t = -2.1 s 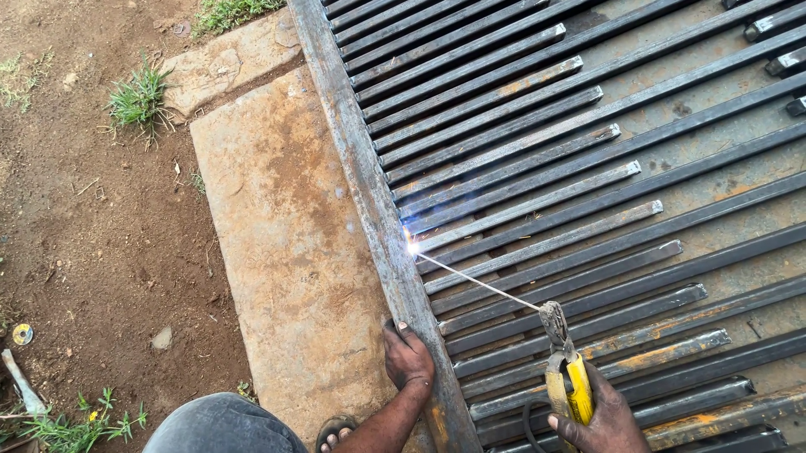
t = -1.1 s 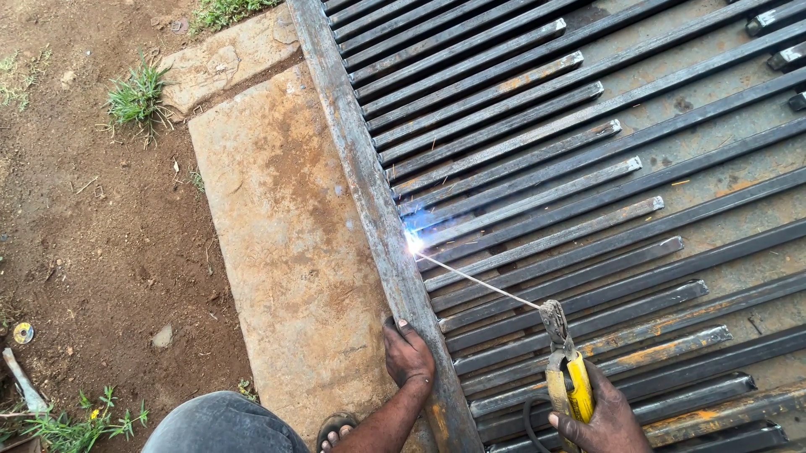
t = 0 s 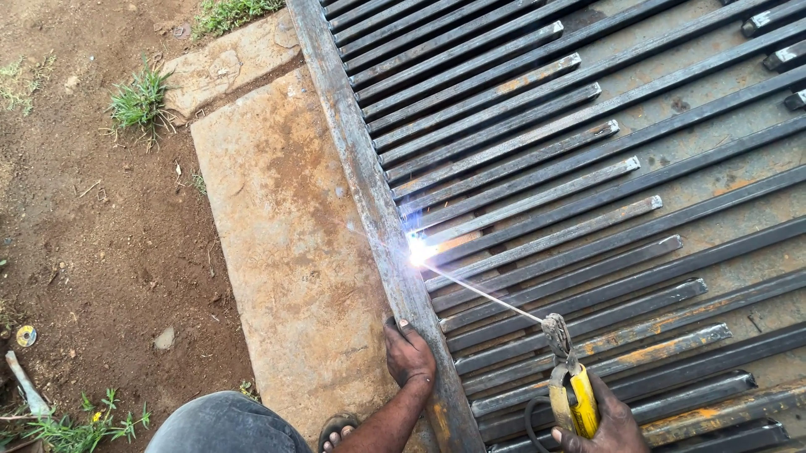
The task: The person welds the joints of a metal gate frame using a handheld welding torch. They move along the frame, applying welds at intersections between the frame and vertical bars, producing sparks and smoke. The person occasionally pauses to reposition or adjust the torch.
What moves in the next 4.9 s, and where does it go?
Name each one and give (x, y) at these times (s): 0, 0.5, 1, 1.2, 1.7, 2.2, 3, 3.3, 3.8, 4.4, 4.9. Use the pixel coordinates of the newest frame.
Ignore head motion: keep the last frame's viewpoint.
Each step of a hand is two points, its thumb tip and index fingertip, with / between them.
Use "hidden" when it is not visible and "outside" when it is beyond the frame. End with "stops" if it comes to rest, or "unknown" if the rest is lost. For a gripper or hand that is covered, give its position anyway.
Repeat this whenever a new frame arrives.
yellow welding electrode holder with rod: (568, 371) (569, 370) (570, 370) (571, 370) (572, 370) (588, 350) (564, 365) (563, 368) (561, 370) (567, 382) (570, 378)
right hand: (555, 426)/(574, 366) (558, 423)/(574, 364) (554, 417)/(579, 364) (557, 418)/(580, 367) (551, 420)/(582, 369) (442, 324)/(419, 318) (549, 412)/(568, 363) (546, 416)/(565, 365) (543, 415)/(566, 367) (559, 434)/(572, 378) (554, 430)/(574, 380)

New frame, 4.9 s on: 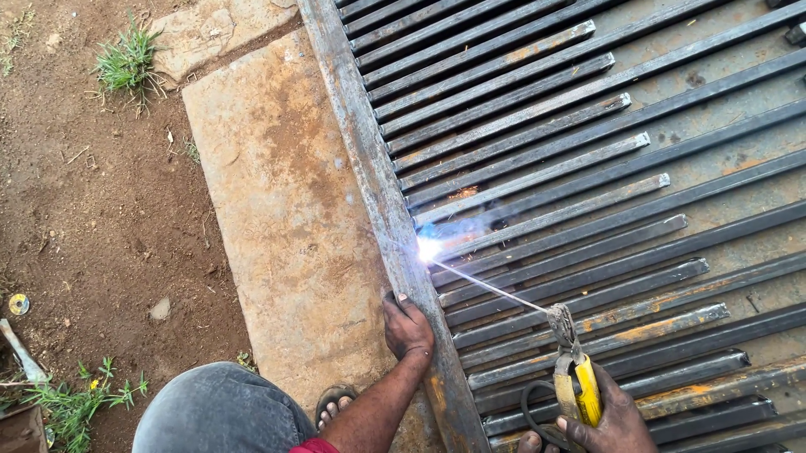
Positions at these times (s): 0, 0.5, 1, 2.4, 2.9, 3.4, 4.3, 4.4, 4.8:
yellow welding electrode holder with rod: (573, 362) (574, 364) (574, 364) (571, 370) (578, 369) (578, 382) stops
right hand: (555, 413)/(576, 364) (555, 414)/(577, 361) (556, 415)/(579, 364) (552, 423)/(576, 363) (560, 423)/(583, 369) (566, 437)/(578, 377) stops

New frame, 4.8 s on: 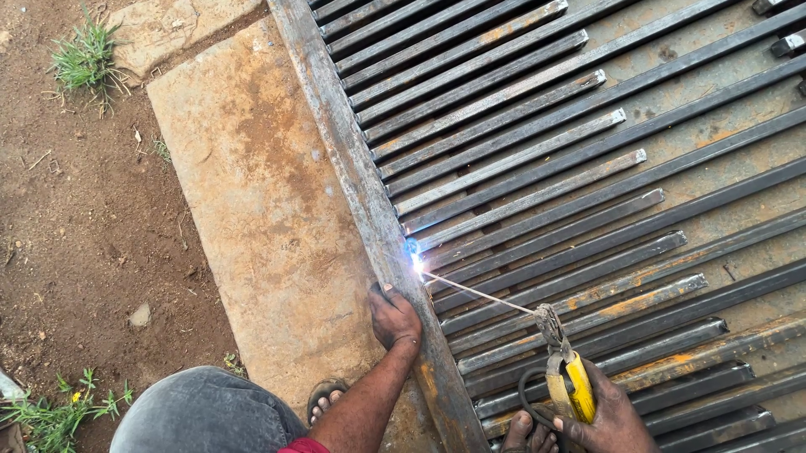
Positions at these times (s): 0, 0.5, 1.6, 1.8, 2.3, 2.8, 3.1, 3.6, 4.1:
yellow welding electrode holder with rod: (564, 361) (564, 363) (562, 363) (562, 362) (567, 379) stops
right hand: (554, 417)/(565, 360) (554, 418)/(562, 361) (552, 419)/(567, 363) (554, 420)/(568, 363) (558, 436)/(572, 369) (558, 436)/(571, 374) (559, 437)/(566, 376) stops

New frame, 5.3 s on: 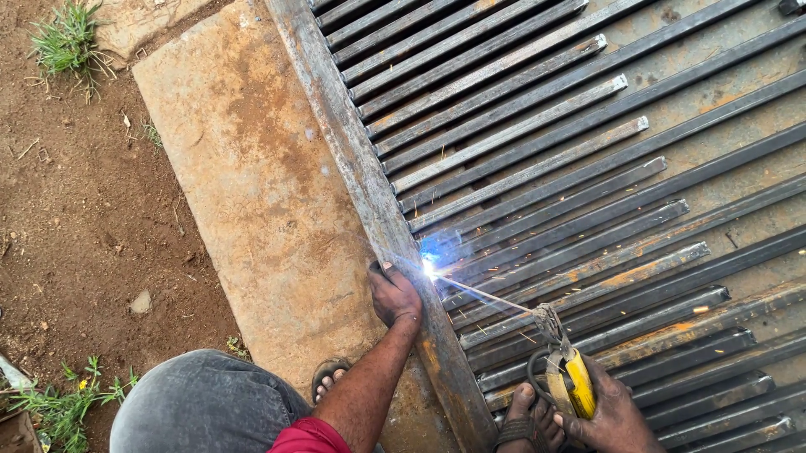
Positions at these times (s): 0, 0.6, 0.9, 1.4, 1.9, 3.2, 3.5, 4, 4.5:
yellow welding electrode holder with rod: (565, 357) (572, 381) (567, 385) (566, 383) (564, 383) (564, 385) (563, 387) (561, 370) (563, 379)
left hand: (390, 264)/(376, 269) (415, 306)/(386, 301) (413, 305)/(384, 300) (420, 313)/(390, 307) (417, 314)/(390, 307) (418, 312)/(389, 301) (418, 312)/(388, 302) (415, 315)/(391, 308) (429, 316)/(398, 306)
right hand: (557, 416)/(569, 355) (563, 437)/(579, 370) (553, 439)/(571, 368) (553, 438)/(570, 368) (549, 439)/(569, 369) (549, 439)/(567, 372) (550, 444)/(565, 375) (554, 403)/(566, 340) (517, 355)/(528, 302)

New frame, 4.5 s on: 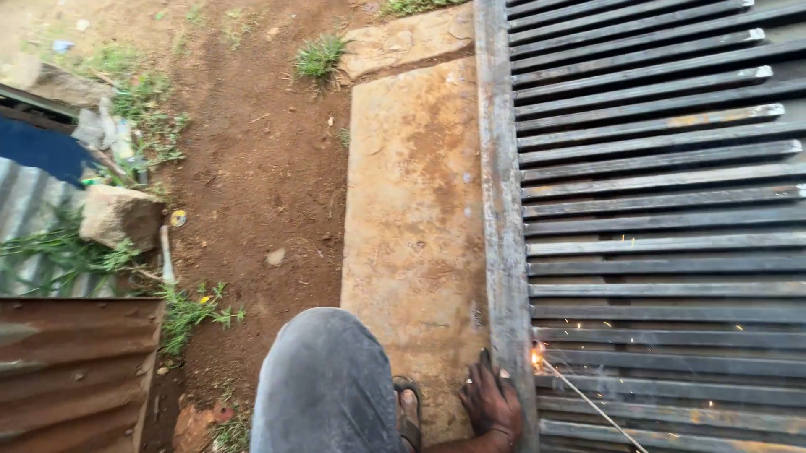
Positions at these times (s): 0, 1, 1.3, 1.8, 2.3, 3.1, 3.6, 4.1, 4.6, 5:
right hand: outside/(617, 408) outside outside outside outside outside outside outside outside outside

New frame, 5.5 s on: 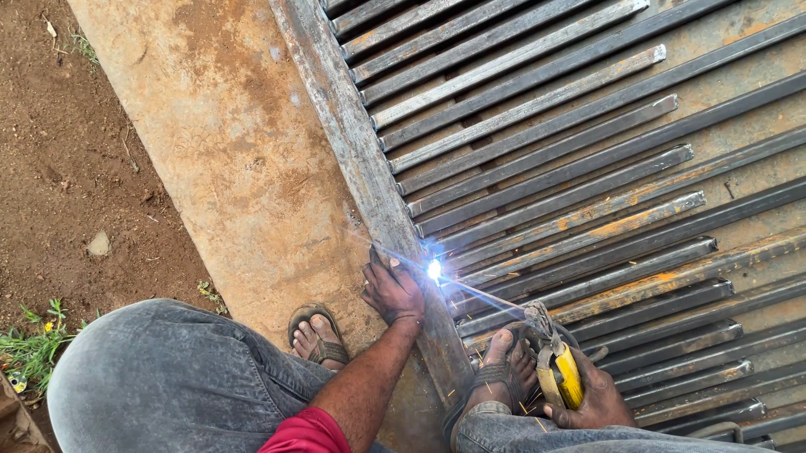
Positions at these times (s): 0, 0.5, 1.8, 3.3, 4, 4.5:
right hand: (545, 404)/(558, 350) (545, 408)/(559, 353) (552, 416)/(567, 356) (558, 420)/(563, 362) (567, 407)/(561, 362) (583, 387)/(568, 357)

